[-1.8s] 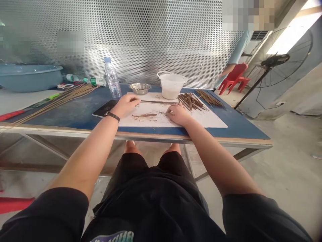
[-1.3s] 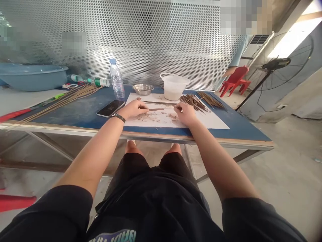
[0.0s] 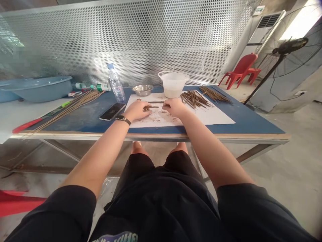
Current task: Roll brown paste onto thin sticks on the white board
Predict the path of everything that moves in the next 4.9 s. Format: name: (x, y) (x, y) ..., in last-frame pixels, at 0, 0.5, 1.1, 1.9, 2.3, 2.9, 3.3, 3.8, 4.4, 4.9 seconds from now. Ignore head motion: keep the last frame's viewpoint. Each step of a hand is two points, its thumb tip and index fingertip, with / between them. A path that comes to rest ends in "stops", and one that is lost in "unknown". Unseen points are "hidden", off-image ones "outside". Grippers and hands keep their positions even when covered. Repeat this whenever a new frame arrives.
thin stick coated with brown paste: (154, 107) (157, 108) (157, 109) (156, 108) (156, 108) (156, 108) (156, 107) (156, 108) (159, 108) (166, 114)
left hand: (152, 111)/(151, 108) (155, 109)/(153, 110) (156, 110)/(154, 111) (153, 109)/(155, 110) (154, 110)/(155, 111) (155, 110)/(156, 111) (154, 110)/(156, 111) (153, 110)/(155, 111) (153, 108)/(152, 103) (145, 100)/(145, 102)
right hand: (164, 108)/(163, 110) (160, 108)/(160, 111) (160, 108)/(161, 113) (158, 110)/(156, 109) (158, 108)/(157, 112) (158, 109)/(157, 112) (157, 110)/(158, 112) (162, 108)/(160, 112) (163, 110)/(160, 112) (165, 107)/(167, 111)

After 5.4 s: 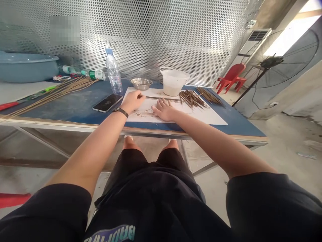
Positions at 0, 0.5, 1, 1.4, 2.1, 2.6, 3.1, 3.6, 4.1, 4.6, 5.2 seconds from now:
right hand: (150, 108)/(156, 102) (150, 102)/(155, 97) (152, 112)/(157, 106) (150, 100)/(152, 97) (150, 108)/(158, 103) (153, 122)/(160, 112) (154, 119)/(159, 110) (152, 108)/(159, 105) (150, 123)/(157, 113) (154, 119)/(158, 110) (153, 113)/(161, 108)

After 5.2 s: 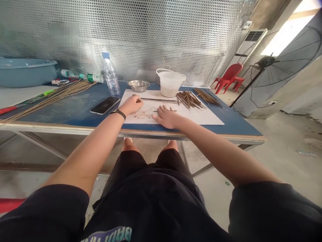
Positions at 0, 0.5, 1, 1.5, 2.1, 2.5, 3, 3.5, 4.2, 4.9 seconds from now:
right hand: (150, 115)/(158, 109) (151, 113)/(158, 109) (153, 124)/(162, 114) (155, 123)/(163, 113) (156, 115)/(162, 108) (155, 119)/(163, 111) (156, 124)/(164, 113) (156, 113)/(162, 107) (157, 113)/(163, 108) (159, 112)/(162, 107)

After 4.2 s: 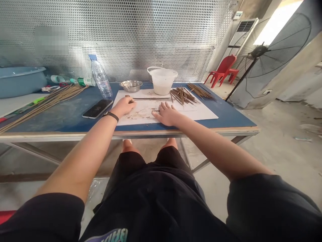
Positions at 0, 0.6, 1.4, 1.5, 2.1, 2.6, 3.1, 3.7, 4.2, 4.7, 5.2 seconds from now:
thin stick coated with brown paste: (164, 112) (163, 110) (163, 110) (162, 110) (162, 110) (162, 110) (149, 110) (151, 112) (152, 114) (154, 113) (155, 111)
right hand: (151, 113)/(157, 106) (153, 111)/(156, 106) (161, 111)/(165, 103) (173, 111)/(175, 106) (184, 111)/(182, 113) (174, 109)/(172, 111) (134, 109)/(145, 102) (136, 112)/(147, 106) (139, 122)/(147, 114) (143, 118)/(149, 110) (145, 113)/(151, 108)

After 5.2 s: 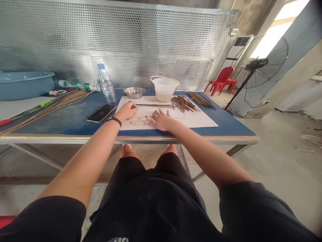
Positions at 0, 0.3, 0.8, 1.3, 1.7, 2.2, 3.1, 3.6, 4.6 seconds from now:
right hand: (147, 118)/(153, 113) (148, 128)/(154, 119) (149, 119)/(156, 112) (142, 121)/(153, 114) (146, 129)/(154, 119) (151, 119)/(153, 115) (152, 129)/(160, 118) (155, 121)/(161, 114) (179, 120)/(178, 123)

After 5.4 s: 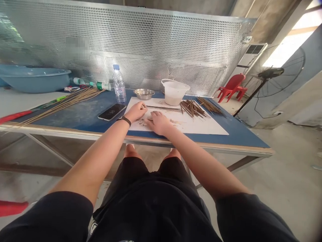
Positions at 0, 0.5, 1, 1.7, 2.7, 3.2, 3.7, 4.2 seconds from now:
right hand: (146, 119)/(151, 114) (140, 125)/(151, 118) (142, 130)/(153, 121) (144, 134)/(156, 122) (147, 116)/(158, 113) (144, 134)/(156, 123) (151, 126)/(159, 119) (151, 117)/(157, 113)

